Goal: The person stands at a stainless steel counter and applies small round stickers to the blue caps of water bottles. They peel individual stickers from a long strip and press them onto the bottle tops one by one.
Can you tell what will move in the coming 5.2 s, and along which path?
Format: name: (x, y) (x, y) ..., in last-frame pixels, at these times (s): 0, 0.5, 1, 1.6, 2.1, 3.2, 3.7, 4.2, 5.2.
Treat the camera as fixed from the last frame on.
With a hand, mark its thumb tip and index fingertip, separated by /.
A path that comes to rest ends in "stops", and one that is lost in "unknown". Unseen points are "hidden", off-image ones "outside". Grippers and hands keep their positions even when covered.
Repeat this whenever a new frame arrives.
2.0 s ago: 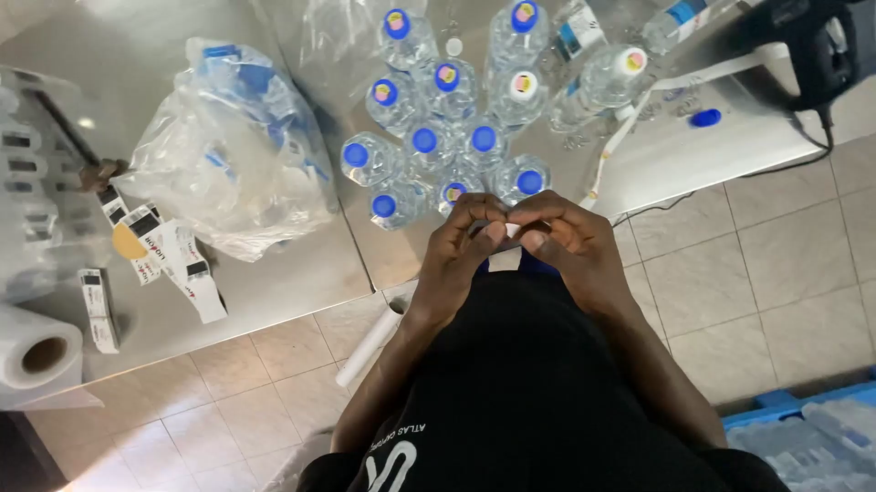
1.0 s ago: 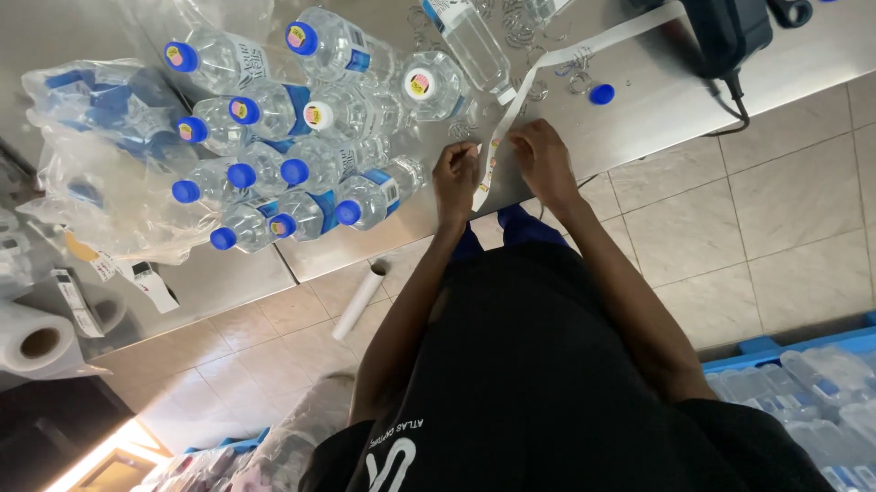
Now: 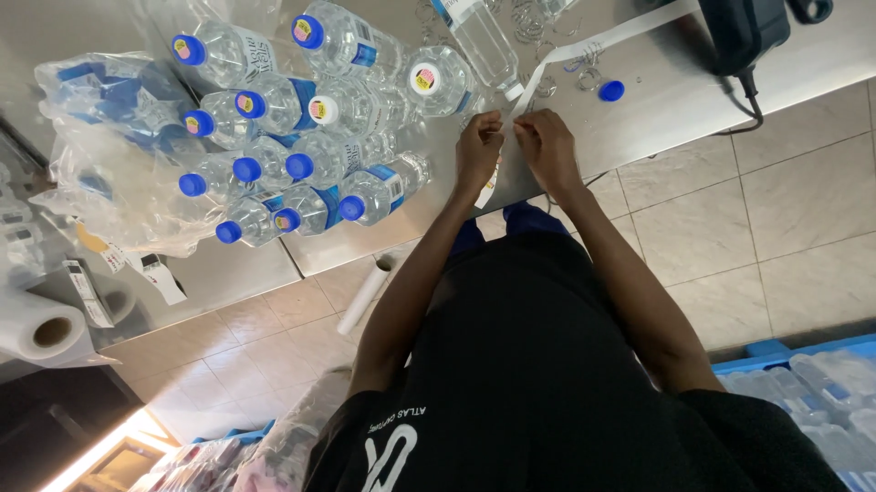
small round pink and yellow sticker: (302, 29) (302, 29) (302, 29) (302, 29) (302, 29) (302, 35) (314, 26) (297, 36) (290, 44)
left hand: (501, 134)/(499, 114) (505, 141)/(510, 117) (500, 134)/(504, 117) (480, 145)/(477, 124) (386, 270)/(402, 248) (203, 266)/(213, 251) (225, 247)/(235, 232) (229, 246)/(242, 230) (244, 238)/(259, 220)
right hand: (516, 121)/(517, 121) (514, 131)/(513, 127) (526, 145)/(507, 131) (547, 133)/(537, 126) (477, 116)/(472, 100) (286, 33)/(308, 30) (301, 21)/(324, 23) (285, 39)/(309, 34) (279, 51)/(302, 38)

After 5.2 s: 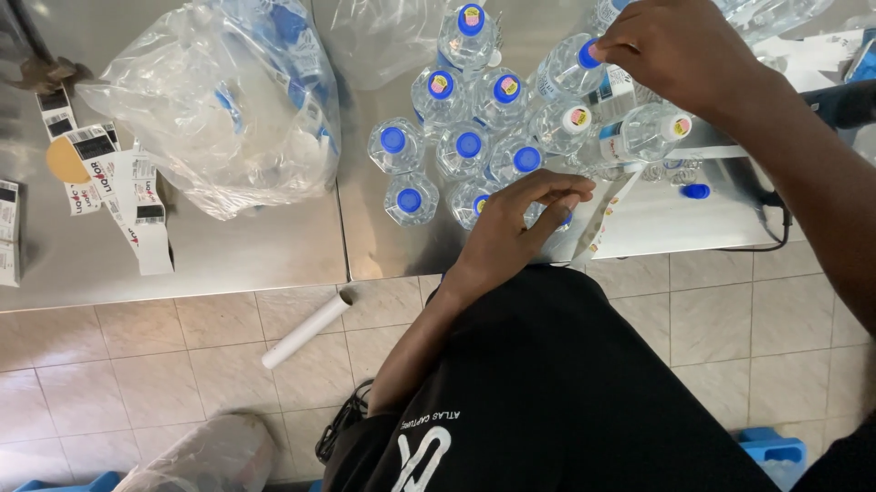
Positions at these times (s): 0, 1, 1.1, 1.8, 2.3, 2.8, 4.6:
left hand: (572, 200)/(591, 187) (578, 202)/(593, 187) (574, 201)/(590, 185) (558, 202)/(575, 188) (548, 203)/(562, 189) (549, 205)/(565, 190) (560, 206)/(574, 188)
right hand: (594, 52)/(600, 51) (600, 54)/(594, 51) (596, 56)/(596, 53) (603, 45)/(602, 44) (600, 59)/(618, 59) (599, 60)/(600, 49) (600, 46)/(607, 39)

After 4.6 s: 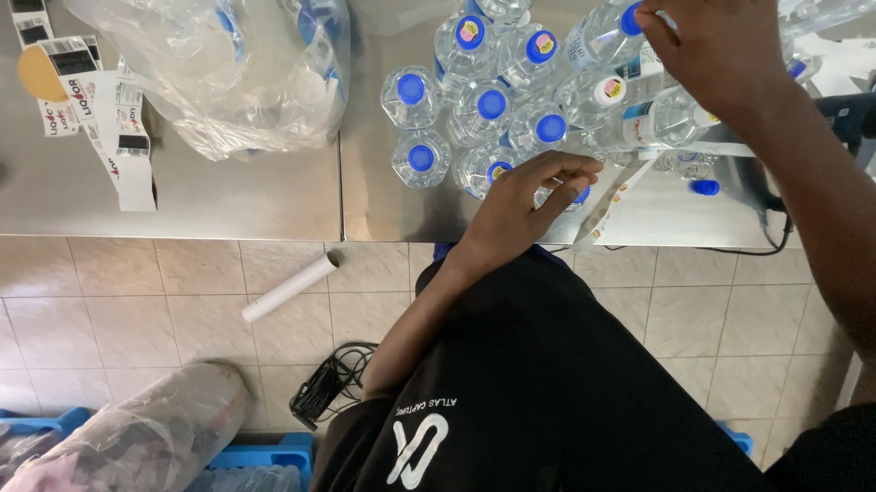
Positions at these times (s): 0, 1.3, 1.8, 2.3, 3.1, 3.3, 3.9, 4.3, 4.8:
small round pink and yellow sticker: (641, 15) hidden (658, 191) (646, 173) (642, 169) hidden hidden hidden hidden
small round pink and yellow sticker: (543, 44) (543, 44) (543, 44) (543, 44) (543, 44) (543, 44) (543, 44) (527, 19) (531, 18)
left hand: (582, 182)/(598, 165) (652, 255)/(658, 255) (624, 180)/(624, 168) (635, 174)/(640, 164) (633, 169)/(642, 154) (625, 183)/(623, 163) (576, 129)/(599, 105) (466, 128)/(478, 104) (513, 59)/(510, 7)

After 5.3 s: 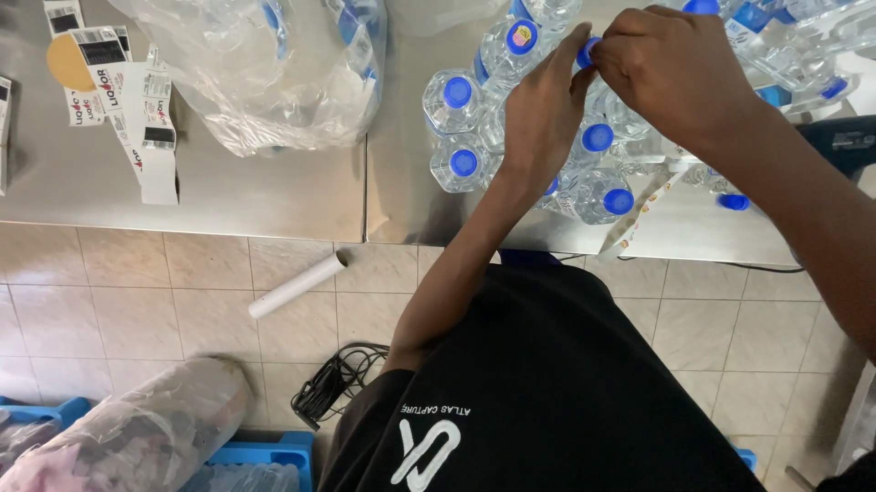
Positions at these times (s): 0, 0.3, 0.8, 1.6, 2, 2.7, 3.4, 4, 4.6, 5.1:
small round pink and yellow sticker: (595, 51) (596, 51) (595, 48) (598, 51) (599, 50) (601, 49) (604, 50) (609, 42) (608, 42) (662, 132)
left hand: (593, 71)/(583, 28) (596, 71)/(582, 31) (593, 70)/(581, 31) (589, 75)/(584, 32) (581, 76)/(582, 32) (594, 74)/(585, 32) (594, 75)/(587, 33) (601, 69)/(590, 28) (597, 67)/(587, 27) (676, 115)/(688, 70)
right hand: (599, 48)/(602, 55) (598, 55)/(599, 52) (592, 46)/(599, 60) (599, 59)/(605, 57) (607, 47)/(620, 61) (610, 52)/(610, 41) (597, 53)/(609, 49) (613, 36)/(617, 41) (605, 39)/(613, 41) outside

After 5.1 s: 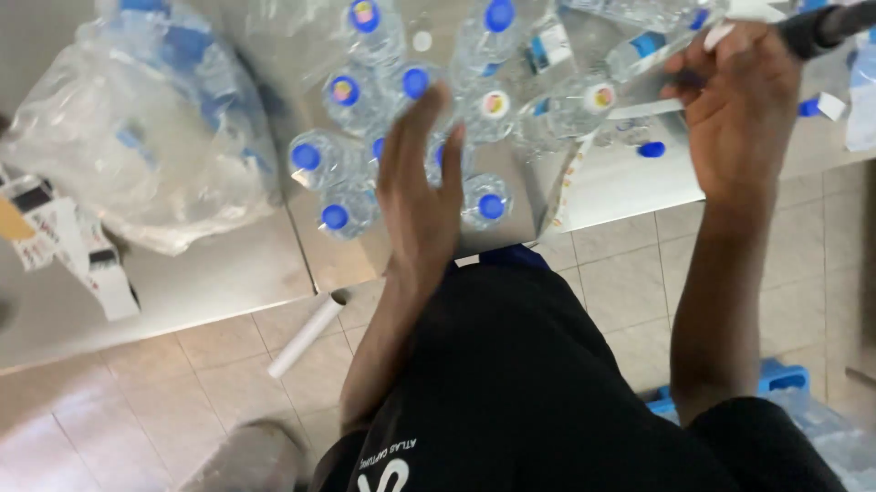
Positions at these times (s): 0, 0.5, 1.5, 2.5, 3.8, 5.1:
small round pink and yellow sticker: (530, 127) (607, 151) (602, 143) (600, 148) (601, 161) (600, 159)
left hand: (470, 142)/(455, 104) (585, 173)/(584, 150) (584, 149)/(579, 148) (586, 161)/(581, 151) (587, 161)/(581, 153) (582, 166)/(581, 157)
right hand: (713, 44)/(711, 50) (609, 150)/(609, 148) (613, 149)/(606, 141) (611, 145)/(607, 140) (607, 157)/(614, 148) (606, 154)/(610, 144)

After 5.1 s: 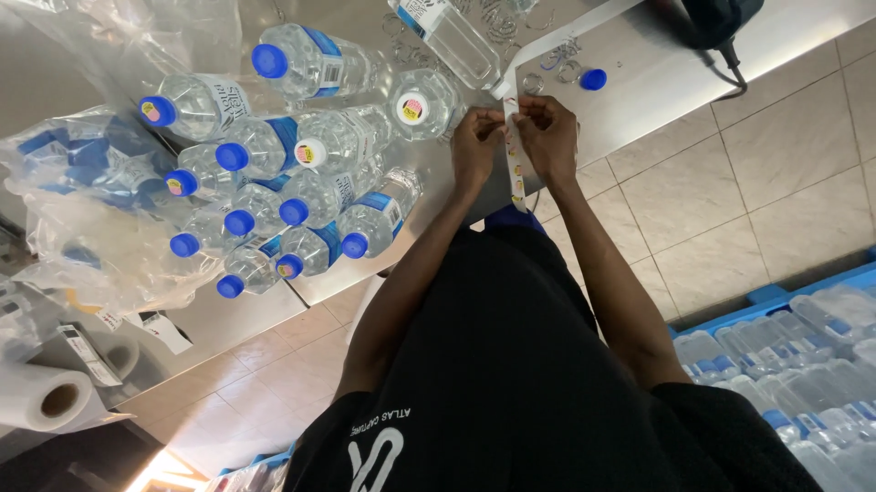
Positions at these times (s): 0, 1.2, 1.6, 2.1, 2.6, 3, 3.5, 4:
left hand: (505, 127)/(501, 116) (505, 119)/(497, 113) (515, 123)/(489, 119) (502, 122)/(486, 120) (485, 143)/(488, 136) (451, 238)/(458, 222) (129, 295)/(112, 282) (179, 207)/(147, 187)
right hand: (515, 114)/(518, 100) (506, 120)/(511, 109) (507, 124)/(511, 110) (519, 113)/(514, 106) (529, 111)/(522, 104) (530, 105)/(526, 95) (170, 215)/(161, 207) (145, 218)/(154, 203)

